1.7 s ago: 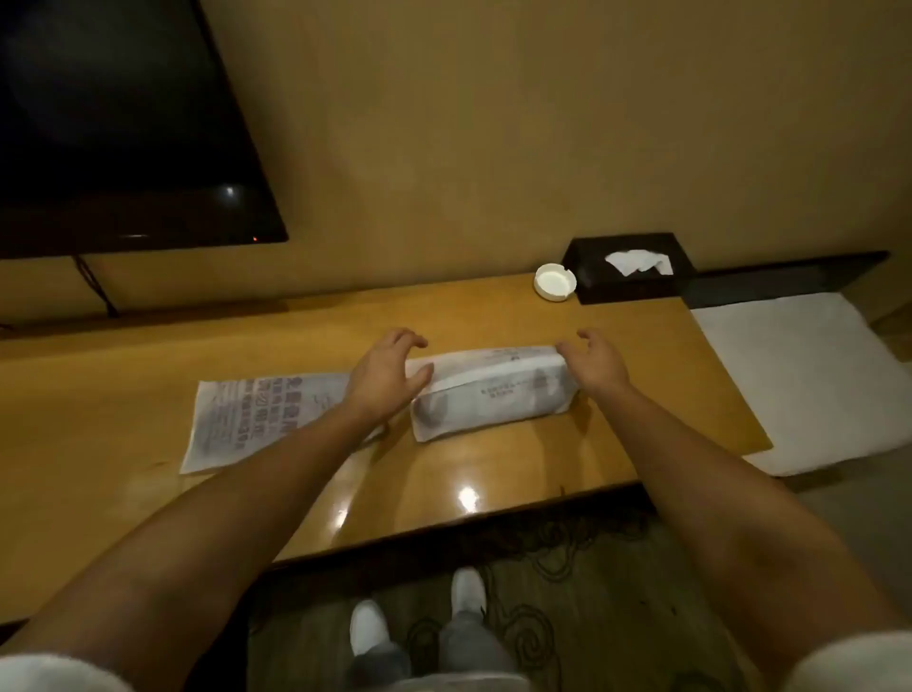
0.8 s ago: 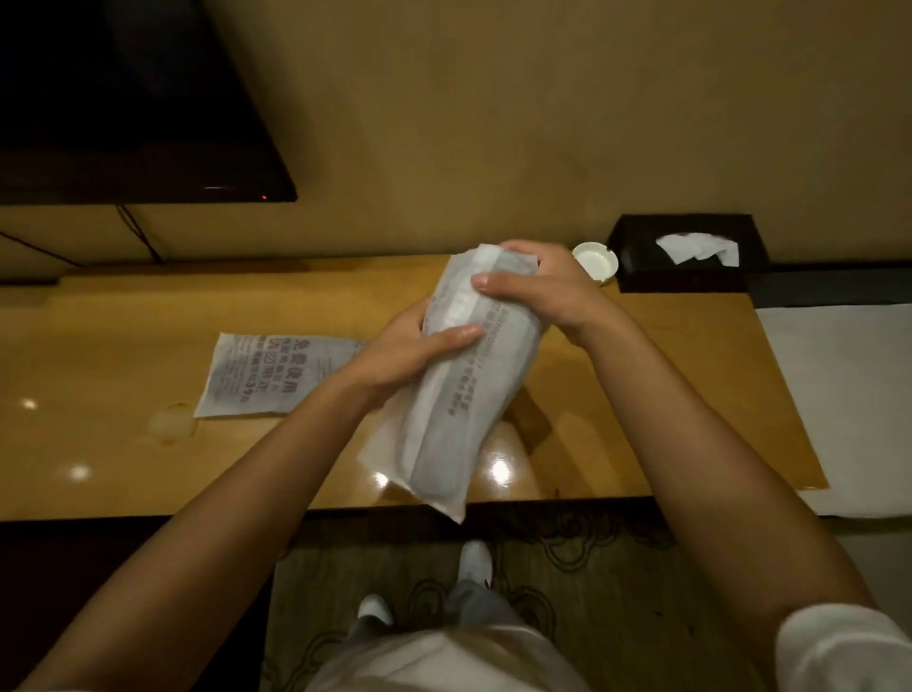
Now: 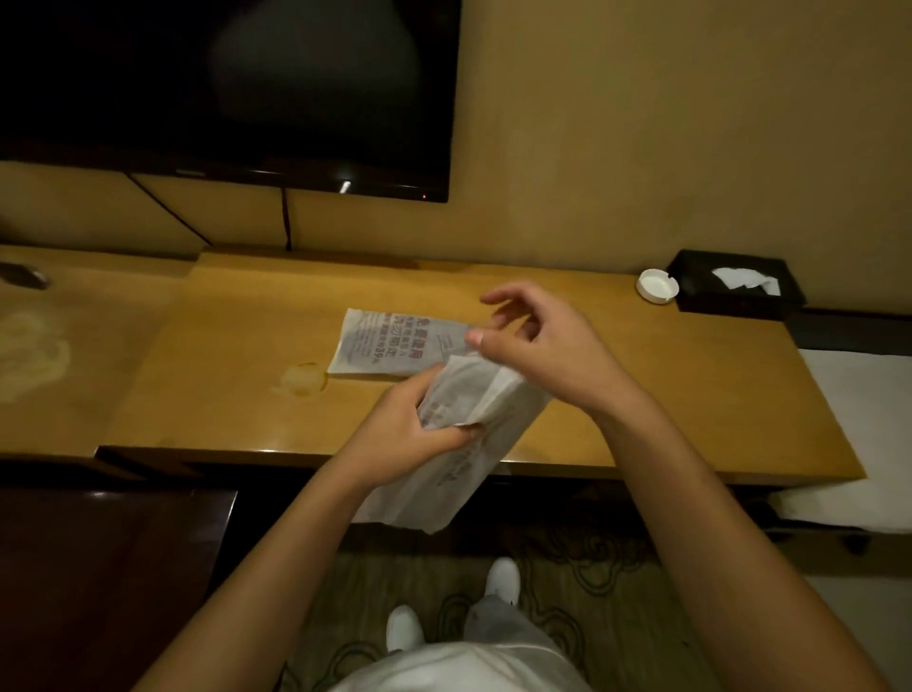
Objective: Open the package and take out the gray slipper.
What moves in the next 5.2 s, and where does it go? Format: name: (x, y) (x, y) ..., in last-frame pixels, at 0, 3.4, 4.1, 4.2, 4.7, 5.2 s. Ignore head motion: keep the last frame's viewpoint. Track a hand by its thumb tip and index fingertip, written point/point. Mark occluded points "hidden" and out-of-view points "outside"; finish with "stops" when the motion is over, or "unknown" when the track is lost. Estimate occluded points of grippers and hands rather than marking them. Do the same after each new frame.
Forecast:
white slipper bag with small print: (453, 445) (387, 368) (363, 418) (505, 408) (503, 398) (726, 350)
pair of gray slippers: hidden (472, 290) (449, 378) (448, 369) (455, 316) (478, 340)
left hand: (482, 427)/(480, 365) (349, 405)/(323, 378) (420, 311)/(433, 333) (426, 288)/(463, 324) (442, 265)/(459, 278) (475, 284)/(481, 308)
right hand: (472, 328)/(481, 310) (483, 266)/(505, 246) (461, 250)/(473, 229) (480, 236)/(489, 228) (501, 338)/(495, 336) (559, 301)/(537, 325)

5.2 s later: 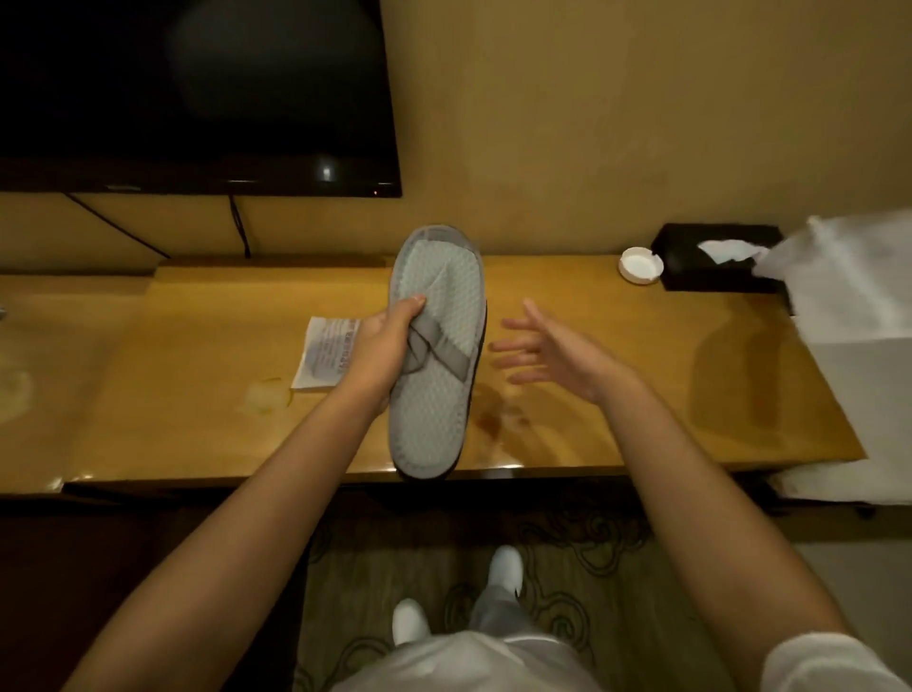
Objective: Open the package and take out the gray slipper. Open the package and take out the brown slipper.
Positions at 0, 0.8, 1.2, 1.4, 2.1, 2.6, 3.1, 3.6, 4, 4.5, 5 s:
white slipper bag with large purple print: (328, 352) (328, 352) (372, 347) (373, 340) (342, 464) (337, 444) (324, 449) (362, 430) (355, 496) (341, 476) (389, 440)
pair of gray slippers: (435, 351) (535, 387) (533, 382) (537, 396) stops
brown patterned slipper: hidden hidden hidden hidden hidden hidden hidden (371, 331) (425, 398) (386, 355) (450, 317)
left hand: (421, 295)/(433, 318) (426, 368)/(407, 330) (391, 372)/(407, 325) (402, 352)/(405, 327) (346, 363)/(347, 356) (347, 376)/(350, 370) (322, 341)/(329, 346) (307, 347)/(326, 365) (385, 390)/(376, 359) (352, 378)/(348, 364) (396, 428)/(399, 385)
right hand: (518, 304)/(501, 328) (540, 372)/(569, 338) (502, 388)/(512, 356) (511, 377)/(521, 348) (336, 380)/(332, 304) (377, 304)/(383, 297) (337, 402)/(350, 344) (436, 360)/(446, 377) (354, 348)/(350, 350) (354, 371)/(400, 375) (417, 263)/(440, 282)

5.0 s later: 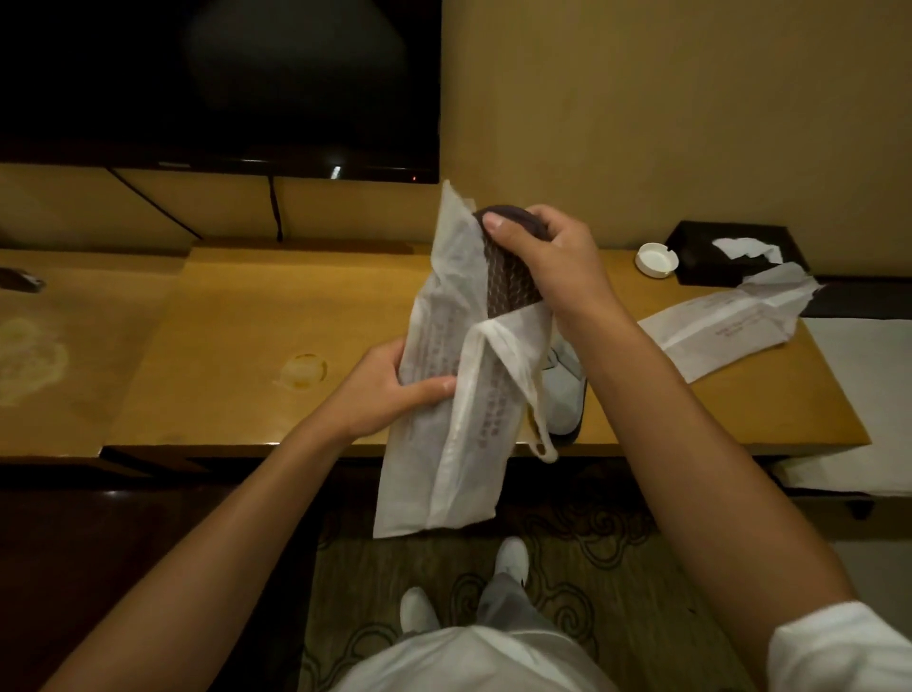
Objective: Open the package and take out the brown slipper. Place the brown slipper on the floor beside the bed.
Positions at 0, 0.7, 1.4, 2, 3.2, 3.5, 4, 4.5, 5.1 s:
white slipper bag with large purple print: (456, 385) (374, 349) (539, 338) (742, 203) (742, 203) (742, 203) hidden hidden hidden
pair of gray slippers: (563, 382) (563, 382) (563, 382) (563, 382) (426, 292) (271, 367) outside hidden hidden
brown patterned slipper: (510, 278) (494, 317) (459, 302) (457, 330) (292, 380) (138, 538) outside hidden hidden
left hand: (458, 379)/(455, 344) (371, 295)/(393, 300) (444, 269)/(450, 267) (446, 282)/(443, 288) (270, 360)/(207, 316) (75, 534)/(71, 503) outside unknown
right hand: (484, 226)/(501, 247) (492, 211)/(517, 200) (519, 300)/(509, 293) (559, 316)/(564, 327) (438, 277)/(424, 261) (275, 363)/(264, 296) outside unknown

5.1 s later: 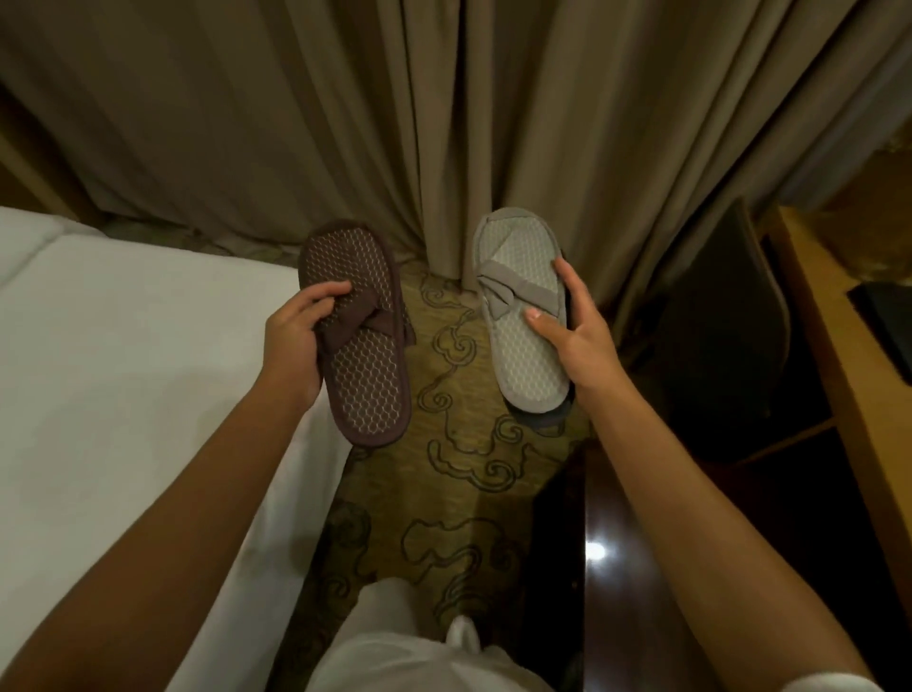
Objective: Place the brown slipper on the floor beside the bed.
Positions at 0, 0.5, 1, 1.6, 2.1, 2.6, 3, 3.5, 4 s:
pair of gray slippers: (523, 314) (451, 179) (395, 122) (308, 114) (264, 151) (264, 210) (268, 242) (289, 232) (278, 144)
brown patterned slipper: (356, 332) (334, 194) (317, 146) (239, 129) (217, 151) (242, 208) (245, 236) (240, 212) (210, 138)
left hand: (330, 304)/(349, 288) (317, 168)/(312, 156) (296, 124)/(273, 109) (211, 113)/(191, 94) (191, 136)/(174, 141) (218, 198)/(204, 197) (224, 227)/(213, 228) (216, 203)/(202, 203) (179, 116)/(157, 116)
right hand: (523, 310)/(553, 260) (449, 166)/(471, 138) (395, 106)/(400, 89) (307, 98)/(310, 93) (265, 152)/(264, 152) (263, 207)/(270, 210) (268, 242)/(275, 246) (273, 229)/(278, 234) (188, 99)/(182, 125)

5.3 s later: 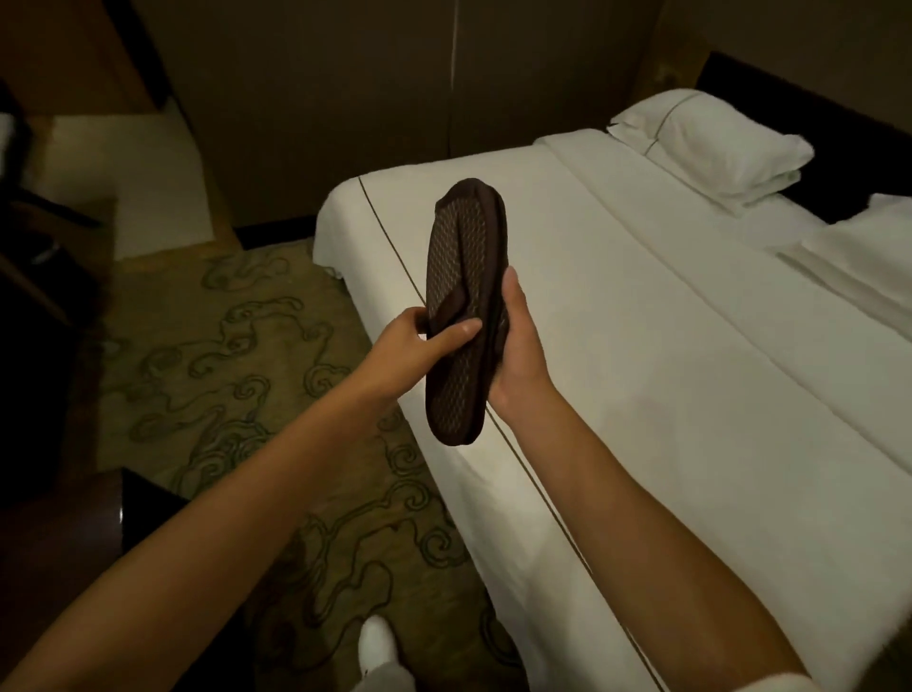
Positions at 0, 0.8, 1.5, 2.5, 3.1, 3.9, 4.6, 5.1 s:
brown patterned slipper: (455, 311) (314, 146) (250, 62) (338, 51) (359, 64) (386, 171) (384, 222) (392, 225)
brown patterned slipper: (489, 314) (334, 138) (279, 42) (364, 50) (386, 67) (407, 158) (411, 223) (413, 228)
left hand: (477, 320)/(453, 312) (322, 134)/(317, 138) (254, 41)/(236, 48) (334, 45)/(339, 39) (355, 61)/(363, 53) (381, 165)/(388, 166) (398, 211)/(405, 211) unknown
right hand: (499, 277)/(460, 289) (322, 112)/(309, 145) (262, 34)/(302, 39) (354, 40)/(388, 53) (373, 60)/(403, 68) (400, 159)/(420, 158) (397, 225)/(406, 232) (385, 230)/(388, 238)

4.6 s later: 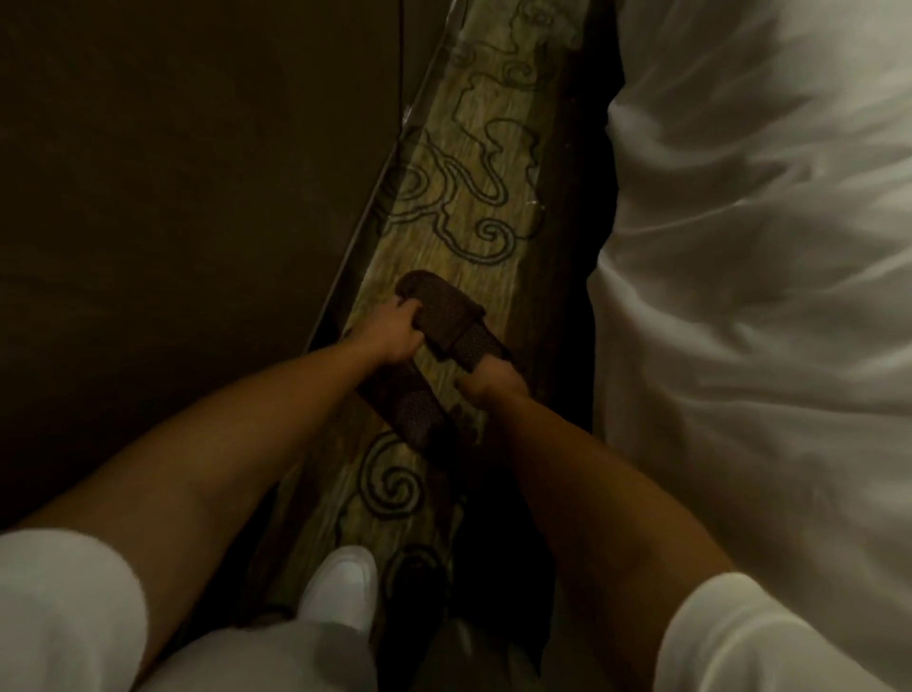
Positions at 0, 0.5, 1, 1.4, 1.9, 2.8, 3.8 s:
brown patterned slipper: (403, 399) (382, 360) (415, 391) (431, 364) (429, 365) (431, 369) (420, 376)
brown patterned slipper: (455, 324) (452, 323) (451, 322) (432, 302) (433, 303) (430, 313) (437, 322)
right hand: (458, 376)/(485, 366) (401, 402)/(411, 406) (402, 388)/(405, 393) (421, 373)/(426, 372) (418, 376)/(425, 376) (421, 379)/(428, 380) (416, 382)/(459, 343)

